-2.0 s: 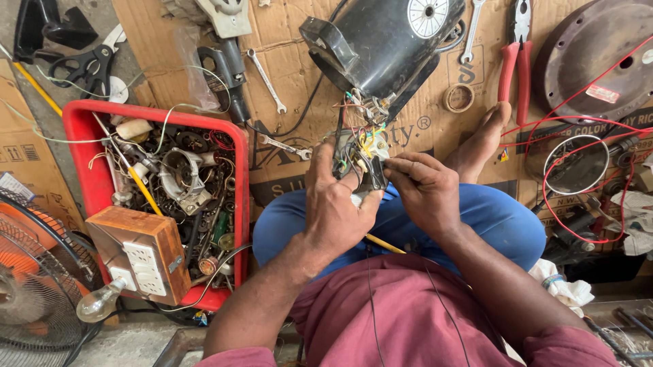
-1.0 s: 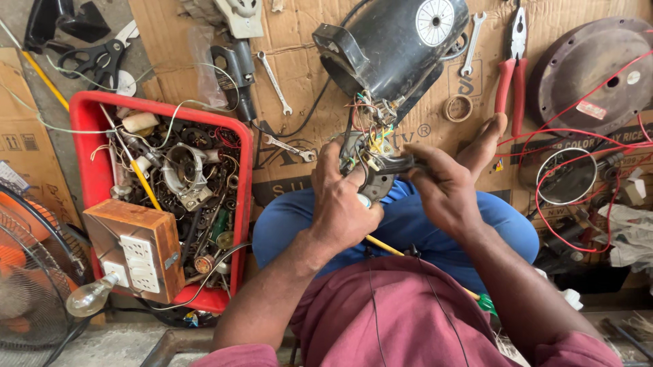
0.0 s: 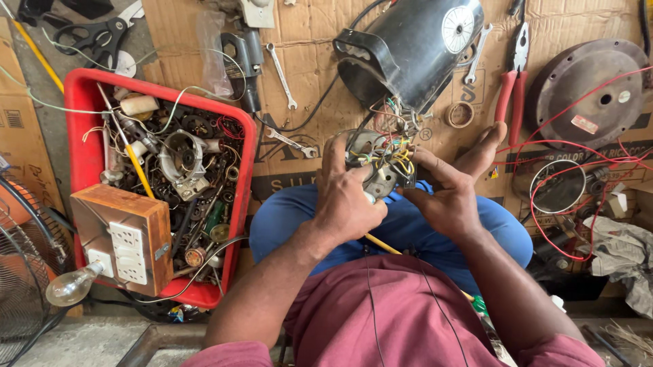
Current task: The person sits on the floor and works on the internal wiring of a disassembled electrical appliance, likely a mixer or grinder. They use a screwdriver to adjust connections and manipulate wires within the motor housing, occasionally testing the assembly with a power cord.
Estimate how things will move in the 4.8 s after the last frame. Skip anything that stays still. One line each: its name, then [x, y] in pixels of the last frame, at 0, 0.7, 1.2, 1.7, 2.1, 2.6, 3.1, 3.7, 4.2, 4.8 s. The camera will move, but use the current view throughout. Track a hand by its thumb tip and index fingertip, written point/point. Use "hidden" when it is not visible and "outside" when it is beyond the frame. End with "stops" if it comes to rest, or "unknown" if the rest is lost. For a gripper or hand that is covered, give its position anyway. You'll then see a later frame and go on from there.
metal motor assembly with coloured wires: [377, 165] [376, 167] [377, 167] [376, 165] [373, 163] [373, 161] [378, 163] [370, 157] [374, 142] [391, 116]
left hand: [378, 199]/[376, 171] [378, 200]/[374, 174] [378, 200]/[373, 173] [380, 202]/[376, 167] [389, 200]/[377, 162] [391, 195]/[379, 156] [389, 196]/[384, 159] [393, 189]/[381, 160] [393, 172]/[367, 157] [305, 258]/[293, 239]
right hand: [400, 193]/[407, 155] [407, 191]/[410, 153] [404, 192]/[407, 153] [395, 196]/[413, 154] [393, 192]/[404, 175] [414, 191]/[410, 181] [392, 153]/[394, 150] [408, 166]/[406, 159] [413, 143]/[418, 136] [432, 123]/[433, 127]

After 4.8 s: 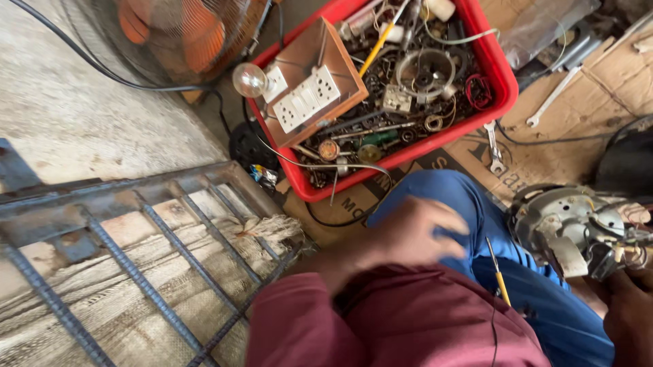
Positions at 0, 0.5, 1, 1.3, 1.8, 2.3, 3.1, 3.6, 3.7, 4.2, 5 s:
metal motor assembly with coloured wires: [571, 226] [598, 255] [567, 223] [581, 253] [625, 258] [620, 253] [628, 252] [630, 255] [627, 254] [633, 257] outside
left hand: [458, 254]/[462, 232] [366, 180]/[365, 174] [304, 163]/[298, 167] [326, 190]/[323, 190] [644, 338]/outside [613, 311]/outside [611, 298]/outside [611, 301]/outside [610, 302]/outside [611, 306]/outside [612, 305]/outside
right hand: [604, 268]/[598, 272] [646, 306]/[649, 304] [586, 268]/[589, 272] [618, 298]/[617, 293] [628, 299]/[624, 293] [611, 281]/[611, 277] [630, 294]/[623, 275] [615, 289]/[617, 275] [609, 285]/[609, 274] [606, 287]/[603, 273] [650, 317]/[648, 306]

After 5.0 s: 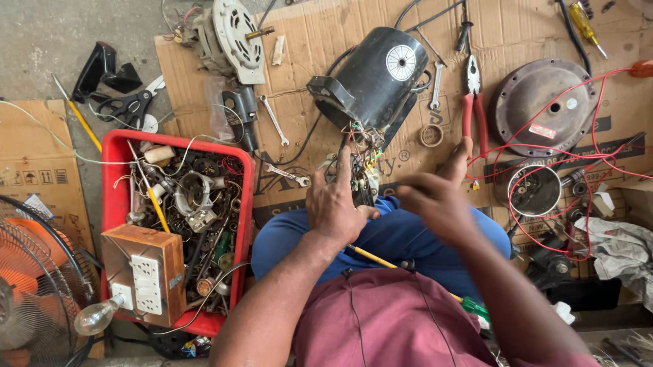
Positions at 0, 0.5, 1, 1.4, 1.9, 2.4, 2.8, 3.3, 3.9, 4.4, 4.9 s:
metal motor assembly with coloured wires: [359, 179] [363, 176] [363, 175] [363, 175] [362, 174] [363, 175] [364, 175] [365, 174] [363, 174] [361, 174] [366, 164]
long yellow screwdriver with green handle: [418, 276] [433, 279] outside [592, 247] [434, 223] [422, 220] [413, 221] [431, 218] [429, 217] [411, 220] [456, 271]
left hand: [378, 212]/[342, 143] [381, 211]/[344, 140] [381, 213]/[345, 140] [377, 209]/[345, 140] [378, 209]/[344, 140] [378, 209]/[344, 139] [380, 209]/[346, 138] [381, 208]/[345, 135] [380, 207]/[344, 135] [379, 208]/[347, 135] [378, 199]/[353, 133]
right hand: [402, 191]/[402, 183] [493, 327]/[490, 302] [612, 260]/[593, 247] [562, 241]/[558, 219] [424, 226]/[415, 203] [414, 224]/[404, 202] [395, 228]/[410, 208] [402, 216]/[420, 196] [409, 224]/[412, 199] [395, 222]/[401, 184] [428, 268]/[413, 275]

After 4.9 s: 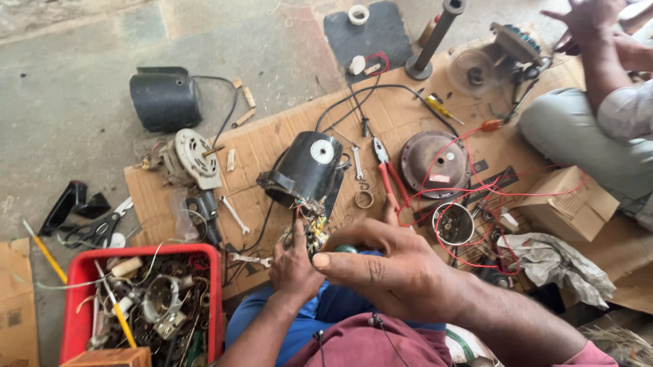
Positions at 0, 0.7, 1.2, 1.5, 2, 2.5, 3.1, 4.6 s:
long yellow screwdriver with green handle: [343, 252] [342, 253] [329, 252] [327, 248] [340, 232] [318, 238] [309, 234] [376, 290]
left hand: [329, 265]/[295, 217] [323, 266]/[296, 218] [332, 271]/[291, 219] [333, 271]/[290, 219] [332, 265]/[288, 220] [329, 260]/[287, 222] [332, 260]/[290, 221] [314, 253]/[275, 226]
right hand: [348, 275]/[323, 265] [348, 269]/[352, 239] [360, 280]/[346, 271] [350, 275]/[340, 259] [352, 246]/[359, 206] [347, 263]/[326, 244] [324, 260]/[305, 230] [321, 253]/[322, 230]

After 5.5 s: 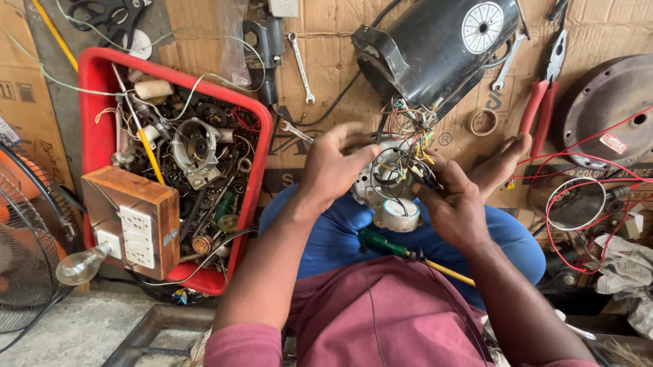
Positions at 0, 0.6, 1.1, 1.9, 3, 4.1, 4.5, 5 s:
metal motor assembly with coloured wires: [390, 178] [393, 176] [392, 177] [382, 176] [377, 166] [378, 166] [385, 170] [399, 180]
black cylindrical motor housing: [437, 51] [437, 51] [437, 51] [437, 51] [437, 51] [437, 51] [372, 39] [362, 59]
left hand: [372, 149]/[364, 129] [369, 176]/[368, 152] [374, 171]/[363, 156] [365, 170]/[352, 161] [357, 168]/[347, 160] [354, 155]/[345, 132] [369, 127]/[365, 98] [365, 139]/[379, 126]
right hand: [415, 189]/[422, 156] [421, 184]/[423, 155] [410, 192]/[431, 157] [392, 194]/[379, 173] [389, 187]/[386, 172] [376, 194]/[376, 174] [387, 207]/[389, 183] [445, 169]/[449, 151]

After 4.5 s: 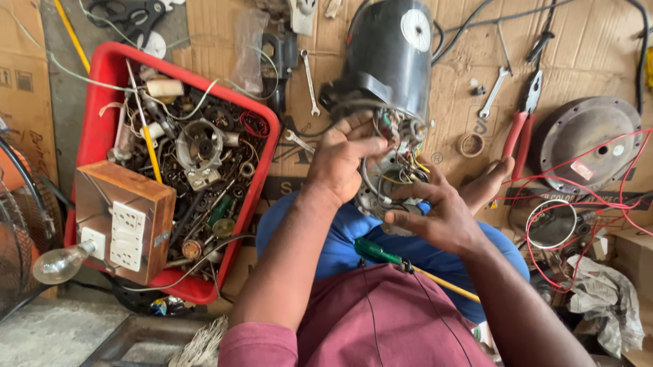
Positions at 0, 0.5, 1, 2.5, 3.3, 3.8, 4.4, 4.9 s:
metal motor assembly with coloured wires: [392, 183] [405, 194] [401, 196] [396, 185] [393, 189] [391, 183] [394, 179] [410, 177]
black cylindrical motor housing: [386, 63] [381, 78] [364, 85] [332, 84] [328, 80] [330, 76] [334, 75] [363, 61]
left hand: [380, 143]/[377, 115] [379, 152]/[392, 141] [364, 150]/[373, 140] [351, 143]/[349, 141] [341, 169]/[335, 154] [329, 149]/[332, 154] [372, 210]/[369, 186] [400, 187]/[403, 174]
right hand: [391, 219]/[393, 197] [446, 186]/[449, 171] [393, 157]/[429, 131] [419, 184]/[436, 155] [426, 122]/[417, 132] [424, 131]/[418, 133] [443, 126]/[431, 131] [464, 147]/[459, 144]

